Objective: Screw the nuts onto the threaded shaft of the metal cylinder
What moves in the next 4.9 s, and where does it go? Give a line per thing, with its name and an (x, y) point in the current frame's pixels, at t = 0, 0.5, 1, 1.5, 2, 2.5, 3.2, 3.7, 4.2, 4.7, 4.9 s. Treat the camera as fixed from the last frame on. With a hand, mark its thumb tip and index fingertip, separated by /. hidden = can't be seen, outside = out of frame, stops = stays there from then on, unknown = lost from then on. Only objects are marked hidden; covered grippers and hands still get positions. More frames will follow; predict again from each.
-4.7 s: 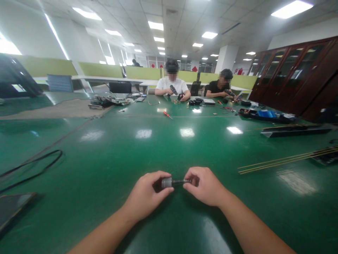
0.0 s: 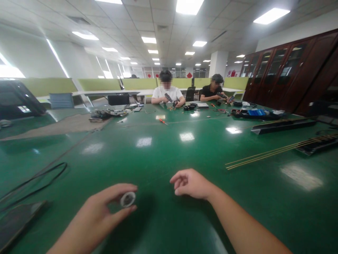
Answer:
metal cylinder with threaded shaft: (127, 200) (166, 185) (168, 187) (168, 187) stops
left hand: (136, 208)/(134, 192) (165, 191)/(169, 180) (167, 194)/(167, 187) (168, 192)/(168, 187) stops
right hand: (176, 196)/(171, 184) (180, 189)/(173, 179) (176, 192)/(172, 185) (174, 192)/(173, 189) (173, 188)/(171, 189) stops

